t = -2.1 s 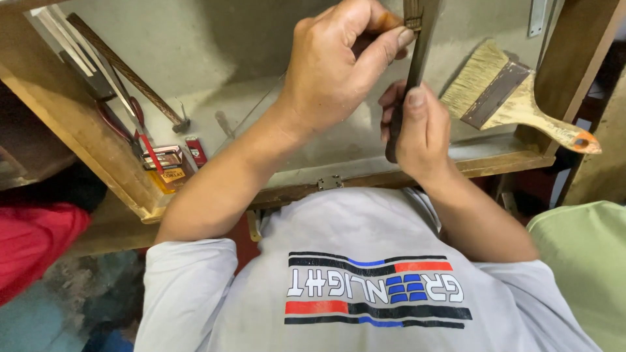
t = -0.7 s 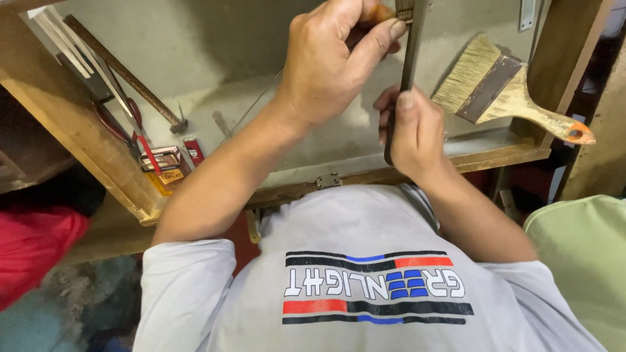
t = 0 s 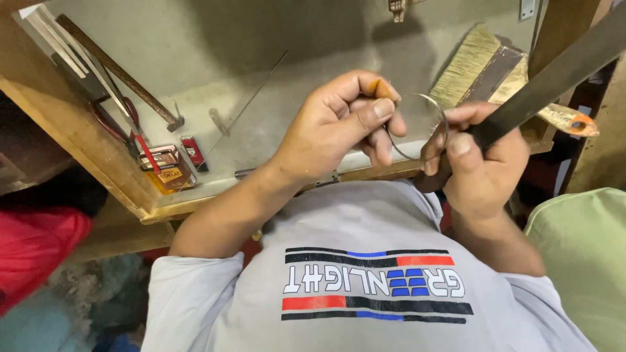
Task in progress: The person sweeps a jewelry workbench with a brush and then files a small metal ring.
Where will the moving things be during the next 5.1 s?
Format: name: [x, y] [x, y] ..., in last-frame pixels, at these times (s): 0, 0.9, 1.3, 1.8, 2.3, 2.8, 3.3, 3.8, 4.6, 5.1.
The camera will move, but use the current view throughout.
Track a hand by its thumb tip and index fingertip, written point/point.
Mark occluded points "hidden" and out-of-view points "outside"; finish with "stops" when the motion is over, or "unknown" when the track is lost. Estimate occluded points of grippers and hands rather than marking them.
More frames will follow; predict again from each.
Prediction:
large flat metal file with dark handle: [533, 96] [538, 112] [476, 32] [468, 6] [439, 52] [413, 56] [409, 59] [408, 62] [402, 61] [400, 63]
thin open metal bangle: [416, 127] [409, 143] [406, 40] [406, 3] [400, 2] [399, 1] hidden hidden hidden hidden
left hand: [388, 106]/[393, 104] [388, 117]/[392, 107] [384, 54]/[379, 41] [377, 9]/[376, 8] [380, 9]/[373, 11] [385, 3]/[369, 17] [380, 6]/[355, 33] [387, 22]/[367, 34] [370, 20]/[367, 28] [371, 19]/[372, 22]
right hand: [456, 135]/[452, 118] [414, 178]/[417, 158] [437, 39]/[434, 55] outside/[443, 7] [425, 111]/[455, 55] [410, 120]/[426, 70] [406, 123]/[421, 75] [405, 130]/[418, 84] [398, 124]/[411, 79] [397, 121]/[411, 75]

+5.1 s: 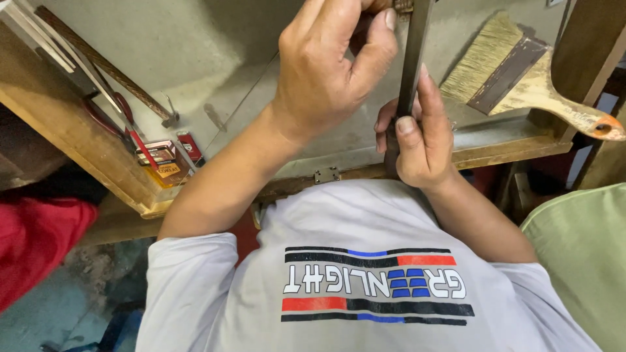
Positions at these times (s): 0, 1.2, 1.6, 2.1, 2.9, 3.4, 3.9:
large flat metal file with dark handle: [412, 59] [416, 48] [417, 43] [416, 50] [416, 44] [416, 49] [414, 58]
right hand: [406, 122]/[423, 73] [404, 104]/[427, 53] [408, 93]/[429, 32] [402, 112]/[422, 61] [405, 94]/[427, 35] [405, 106]/[423, 50] [403, 117]/[423, 67]

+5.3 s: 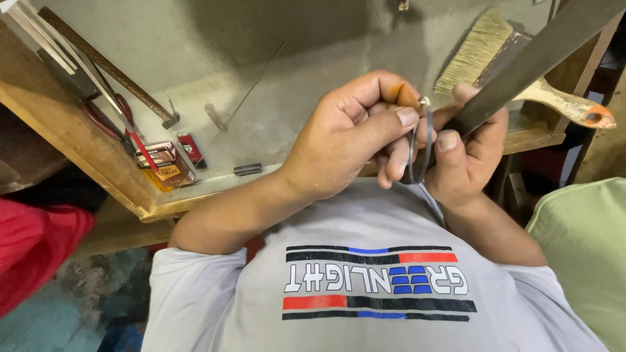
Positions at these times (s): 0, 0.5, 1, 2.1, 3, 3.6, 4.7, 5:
large flat metal file with dark handle: [528, 65] [499, 58] outside [408, 48] [408, 47] [410, 54] [566, 120] [567, 98]
thin open metal bangle: [419, 142] [397, 119] outside hidden hidden hidden [430, 132] [432, 131]
left hand: [413, 114]/[416, 114] [392, 83]/[409, 76] [381, 11]/[380, 18] [385, 3]/[378, 18] [388, 5]/[383, 11] [391, 5]/[385, 12] [403, 122]/[414, 128] [402, 116]/[406, 122]
right hand: [450, 137]/[461, 98] [432, 109]/[425, 115] [457, 1]/outside [399, 103]/[420, 61] [402, 100]/[423, 55] [402, 114]/[420, 75] [500, 154]/[486, 125] [497, 143]/[475, 109]

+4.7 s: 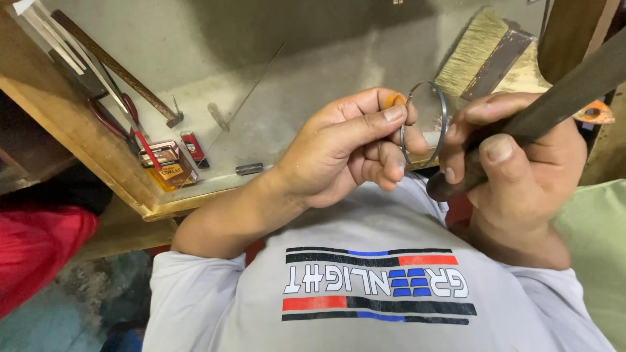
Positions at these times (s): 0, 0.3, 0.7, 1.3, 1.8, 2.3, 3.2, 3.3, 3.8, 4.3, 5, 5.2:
large flat metal file with dark handle: [558, 106] [557, 84] [508, 32] [414, 37] [404, 55] [407, 47] [411, 28] [412, 21] [528, 51] [517, 49] [570, 67] [558, 64]
thin open metal bangle: [424, 123] [426, 121] [419, 45] hidden hidden hidden hidden hidden [407, 12] [427, 112] [432, 124] [427, 144]
left hand: [398, 113]/[409, 120] [396, 106]/[401, 113] [384, 58]/[384, 55] [378, 3]/[376, 6] [382, 4]/[378, 6] [379, 6]/[377, 8] [379, 4]/[379, 9] [376, 3]/[377, 6] [380, 24]/[382, 27] [402, 99]/[415, 105] [404, 135]/[412, 124] [401, 156]/[412, 149]
right hand: [493, 141]/[481, 116] [489, 129]/[469, 100] [446, 40]/[457, 37] [401, 87]/[431, 36] [388, 110]/[416, 67] [396, 92]/[422, 45] [401, 67]/[433, 15] [401, 58]/[434, 3] [463, 92]/[475, 49] [457, 98]/[458, 68] [453, 133]/[459, 130] [445, 143]/[452, 144]

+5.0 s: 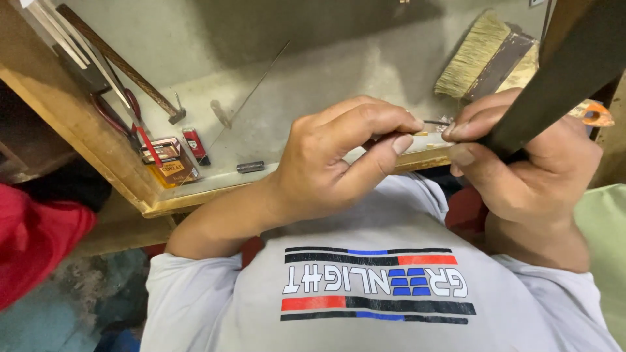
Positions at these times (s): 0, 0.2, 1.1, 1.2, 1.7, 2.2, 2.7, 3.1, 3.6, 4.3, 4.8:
large flat metal file with dark handle: [567, 73] [555, 71] [555, 117] [554, 117] [553, 114] [503, 95] [462, 72] [510, 60] [486, 74] [497, 86] [495, 84]
thin open metal bangle: [432, 127] [427, 147] [422, 154] [422, 154] [419, 154] [417, 148] [416, 143] [414, 135] [400, 165] [404, 173] [401, 173]
left hand: [404, 138]/[412, 126] [401, 158]/[412, 152] [405, 174]/[419, 168] [404, 174]/[418, 168] [403, 172]/[417, 169] [402, 167]/[416, 166] [400, 161]/[414, 158] [386, 132]/[399, 131] [380, 158]/[395, 158] [385, 164]/[396, 170] [382, 162]/[396, 167]
right hand: [453, 136]/[458, 134] [445, 146]/[452, 148] [449, 151]/[450, 152] [448, 151]/[449, 152] [447, 147]/[447, 153] [440, 139]/[441, 157] [440, 133]/[442, 148] [465, 118]/[442, 104] [424, 132]/[413, 130] [423, 140]/[418, 135] [420, 138]/[416, 138]

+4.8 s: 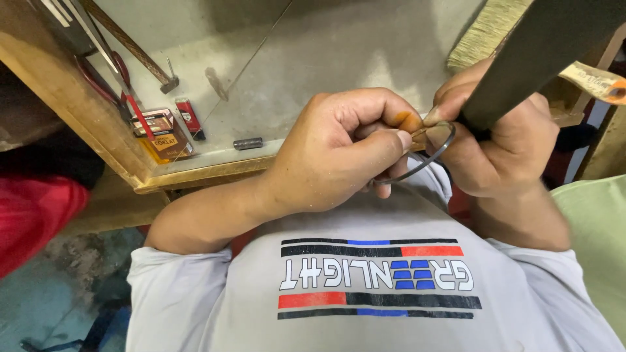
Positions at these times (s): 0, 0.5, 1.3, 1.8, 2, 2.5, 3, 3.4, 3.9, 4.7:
large flat metal file with dark handle: [538, 51] [549, 47] [481, 10] outside outside outside outside outside outside outside
thin open metal bangle: [421, 151] [421, 152] [298, 60] [298, 60] [298, 60] [298, 60] [298, 60] [298, 60] [298, 60] hidden
thin open metal bangle: hidden hidden hidden hidden outside [396, 61] [414, 24] outside outside outside
left hand: [400, 138]/[415, 144] [403, 136]/[415, 141] outside unknown
right hand: [442, 114]/[438, 115] [441, 123]/[435, 119] [412, 147]/[426, 114] [417, 122]/[436, 71] [415, 105]/[434, 84] [422, 91]/[454, 66] [435, 27]/[460, 0] outside outside [463, 56]/outside

